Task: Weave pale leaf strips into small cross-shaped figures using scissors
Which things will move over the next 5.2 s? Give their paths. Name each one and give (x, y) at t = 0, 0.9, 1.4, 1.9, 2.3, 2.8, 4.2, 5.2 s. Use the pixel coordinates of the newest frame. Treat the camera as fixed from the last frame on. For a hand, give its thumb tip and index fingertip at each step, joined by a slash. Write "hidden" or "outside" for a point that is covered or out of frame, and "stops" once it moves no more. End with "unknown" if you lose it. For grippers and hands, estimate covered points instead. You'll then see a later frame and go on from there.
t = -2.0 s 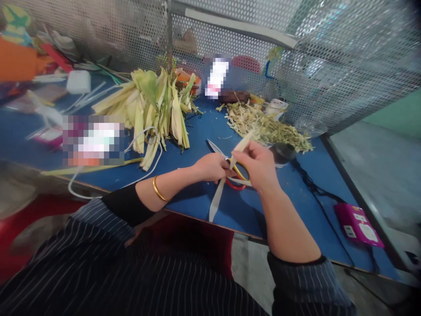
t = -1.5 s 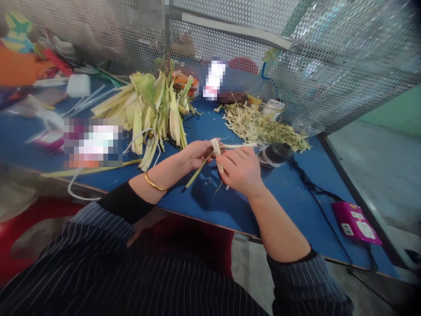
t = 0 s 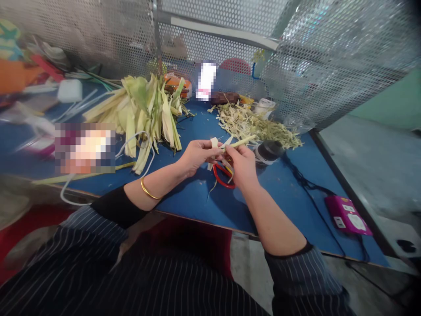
pale woven leaf strip figure: (218, 146) (222, 148) (221, 148) (215, 142) (217, 144) (218, 145) (227, 176) (224, 152)
left hand: (223, 150)/(225, 147) (223, 154)/(221, 160) (223, 153)/(220, 149) (217, 144)/(211, 141) (218, 149)/(214, 145) (218, 148)/(215, 145) (224, 181)/(216, 183) (228, 156)/(221, 165)
right hand: (227, 145)/(226, 149) (227, 146)/(228, 152) (225, 147)/(229, 153) (232, 154)/(226, 149) (242, 137)/(233, 146) (226, 151)/(234, 163) (237, 139)/(237, 148) (230, 143)/(231, 153)

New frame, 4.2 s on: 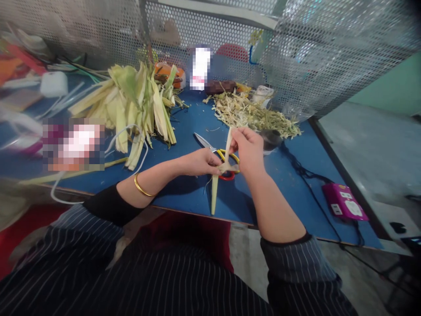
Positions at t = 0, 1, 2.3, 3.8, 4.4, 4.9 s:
pale woven leaf strip figure: (223, 168) (219, 144) (204, 128) (213, 142) (214, 152) (217, 153)
left hand: (220, 174)/(211, 176) (223, 147)/(217, 158) (212, 128)/(210, 130) (216, 133)/(217, 142) (220, 146)/(218, 153) (220, 150)/(215, 157)
right hand: (232, 129)/(232, 139) (225, 133)/(227, 144) (198, 158)/(200, 168) (222, 136)/(219, 145) (226, 136)/(220, 139) (233, 125)/(228, 136)

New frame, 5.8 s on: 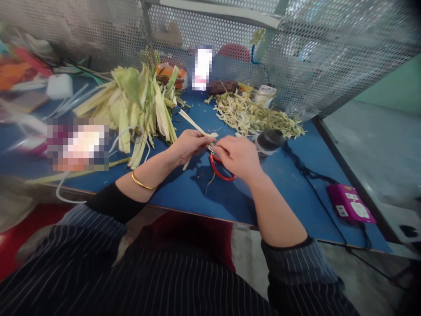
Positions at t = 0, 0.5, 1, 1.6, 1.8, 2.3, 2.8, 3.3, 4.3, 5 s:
pale woven leaf strip figure: (212, 140) (221, 155) (222, 153) (212, 128) (213, 129) (207, 127) (208, 134) (207, 134) (217, 151) (220, 154)
left hand: (217, 141)/(212, 147) (229, 161)/(227, 172) (229, 157)/(227, 166) (217, 133)/(223, 128) (218, 134)/(223, 130) (215, 129)/(218, 127) (218, 136)/(211, 140) (215, 129)/(211, 138) (224, 148)/(212, 159) (227, 163)/(220, 171)
right hand: (216, 146)/(218, 151) (218, 140)/(218, 146) (226, 133)/(224, 141) (218, 141)/(218, 147) (213, 143)/(213, 152) (222, 138)/(223, 141) (217, 143)/(222, 154) (220, 142)/(220, 153) (223, 136)/(225, 145) (217, 141)/(219, 146)

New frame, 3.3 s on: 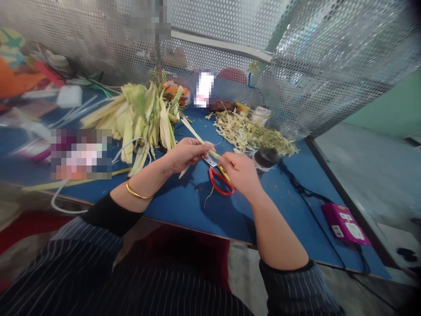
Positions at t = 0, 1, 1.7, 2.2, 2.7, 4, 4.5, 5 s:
pale woven leaf strip figure: (208, 149) (217, 166) (219, 169) (215, 156) (194, 134) (194, 138) (199, 142) (195, 138)
left hand: (215, 145)/(211, 154) (223, 164)/(212, 173) (226, 179)/(220, 186) (217, 150)/(221, 158) (197, 133)/(199, 139) (199, 139)/(200, 139) (204, 145)/(205, 143) (200, 142)/(202, 140)
right hand: (220, 157)/(220, 168) (222, 152)/(224, 160) (217, 157)/(219, 162) (236, 145)/(227, 149) (200, 145)/(203, 155) (208, 150)/(207, 147) (200, 154)/(199, 161) (205, 154)/(205, 148)

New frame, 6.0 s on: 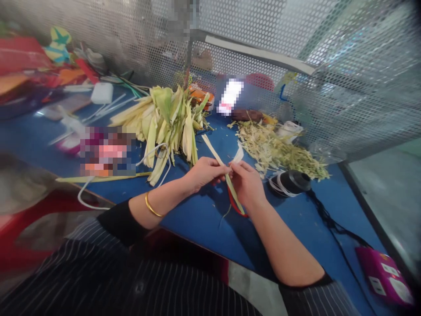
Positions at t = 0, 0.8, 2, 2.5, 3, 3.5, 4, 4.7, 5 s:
pale woven leaf strip figure: (227, 170) (221, 157) (227, 167) (220, 160) (225, 159) (222, 159) (229, 166) (216, 153) (230, 165)
left hand: (233, 170)/(229, 175) (226, 155)/(224, 161) (229, 163)/(224, 176) (225, 151)/(229, 158) (227, 162)/(232, 163) (230, 163)/(230, 165) (237, 168)/(239, 169) (222, 155)/(221, 156) (233, 172)/(233, 174)
right hand: (232, 163)/(234, 170) (226, 167)/(230, 176) (240, 168)/(238, 168) (225, 175)/(223, 173) (230, 173)/(227, 172) (219, 181)/(212, 179) (240, 162)/(236, 169) (226, 175)/(216, 168) (239, 166)/(233, 164)

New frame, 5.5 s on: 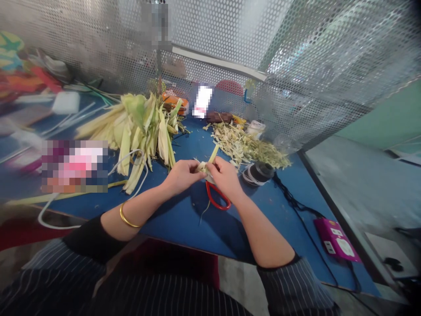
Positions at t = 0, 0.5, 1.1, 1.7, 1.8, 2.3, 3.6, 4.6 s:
pale woven leaf strip figure: (205, 169) (200, 161) (204, 163) (205, 167) (205, 167) (206, 167) (207, 175) (209, 181)
left hand: (207, 175)/(206, 173) (203, 163)/(203, 161) (204, 166)/(203, 166) (206, 170)/(205, 169) stops
right hand: (208, 164)/(212, 171) (218, 168)/(209, 165) (213, 169)/(218, 178) (214, 175)/(219, 182) (214, 175)/(220, 181) (214, 175)/(220, 181) (209, 169)/(212, 163) (214, 161)/(214, 168)

